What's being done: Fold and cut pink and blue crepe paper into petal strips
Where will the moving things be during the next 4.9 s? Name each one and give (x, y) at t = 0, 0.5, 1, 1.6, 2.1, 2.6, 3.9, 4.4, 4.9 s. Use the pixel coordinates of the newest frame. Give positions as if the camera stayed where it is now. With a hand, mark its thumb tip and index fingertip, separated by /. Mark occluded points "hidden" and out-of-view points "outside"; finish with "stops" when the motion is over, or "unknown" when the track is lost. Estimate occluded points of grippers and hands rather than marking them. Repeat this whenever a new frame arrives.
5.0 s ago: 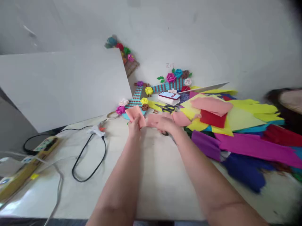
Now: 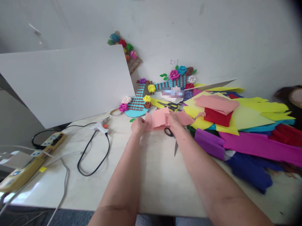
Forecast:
pink crepe paper strip: (161, 119) (154, 119) (152, 121) (153, 122) (153, 122) (153, 122) (153, 122) (154, 123) (160, 121)
left hand: (146, 124)/(145, 124) (141, 126)/(140, 119) (144, 121)/(141, 125) (143, 123)/(141, 124) (144, 124)/(142, 125) (144, 125)/(142, 125) (142, 127)/(143, 119) (143, 126)/(143, 122) (143, 127)/(139, 118)

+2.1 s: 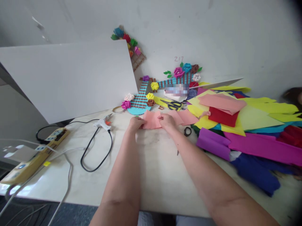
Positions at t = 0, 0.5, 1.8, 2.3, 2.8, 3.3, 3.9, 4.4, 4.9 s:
pink crepe paper strip: (156, 120) (156, 120) (156, 120) (157, 121) (163, 119) (165, 118) stops
left hand: (147, 122)/(145, 123) (147, 123)/(144, 123) (145, 124)/(145, 116) (146, 124)/(146, 120) (146, 124)/(142, 116) (147, 120)/(145, 123) (142, 118)/(143, 120) (141, 119)/(140, 122) (141, 119)/(139, 120)
right hand: (162, 121)/(158, 119) (162, 122)/(158, 120) (161, 122)/(159, 120) (164, 120)/(161, 120) (149, 124)/(150, 118) (148, 126)/(151, 119) (147, 127)/(149, 120) (143, 130)/(147, 121) (142, 130)/(147, 121)

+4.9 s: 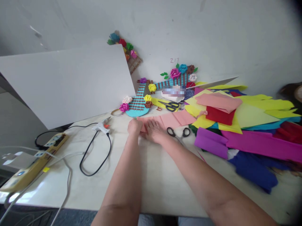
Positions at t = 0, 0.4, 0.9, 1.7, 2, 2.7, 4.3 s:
left hand: (139, 121)/(137, 122) (142, 120)/(138, 123) (142, 120)/(141, 120) (149, 121)/(141, 124) (149, 121)/(142, 124) (143, 122)/(142, 123) unknown
right hand: (140, 132)/(146, 123) (141, 133)/(146, 122) (142, 133)/(148, 122) (142, 133)/(149, 121) (142, 132)/(149, 121) (143, 131)/(147, 122) (153, 125)/(151, 119)

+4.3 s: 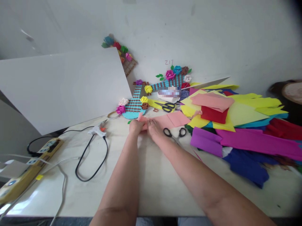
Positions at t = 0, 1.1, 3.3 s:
pink crepe paper strip: (163, 121) (163, 121) (156, 124)
black-handled scissors: (176, 137) (176, 137) (149, 113)
right hand: (150, 127)/(148, 121) (150, 126)/(148, 121) (159, 110)/(158, 109)

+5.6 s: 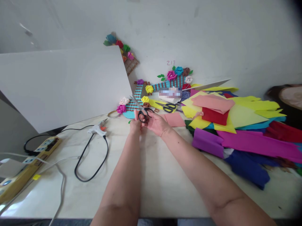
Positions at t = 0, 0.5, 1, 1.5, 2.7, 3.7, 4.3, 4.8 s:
pink crepe paper strip: (166, 119) (152, 123) (150, 120) (156, 121) (156, 116) stops
black-handled scissors: (142, 110) (158, 105) (158, 112) (170, 113) (175, 109) (164, 110) (154, 122) (163, 128)
right hand: (147, 111)/(144, 112) (162, 107)/(161, 109) (155, 113)/(156, 116) (171, 119)/(173, 115) (176, 111)/(175, 108) (161, 112)/(162, 114) (153, 126)/(153, 127) (163, 129)/(162, 134)

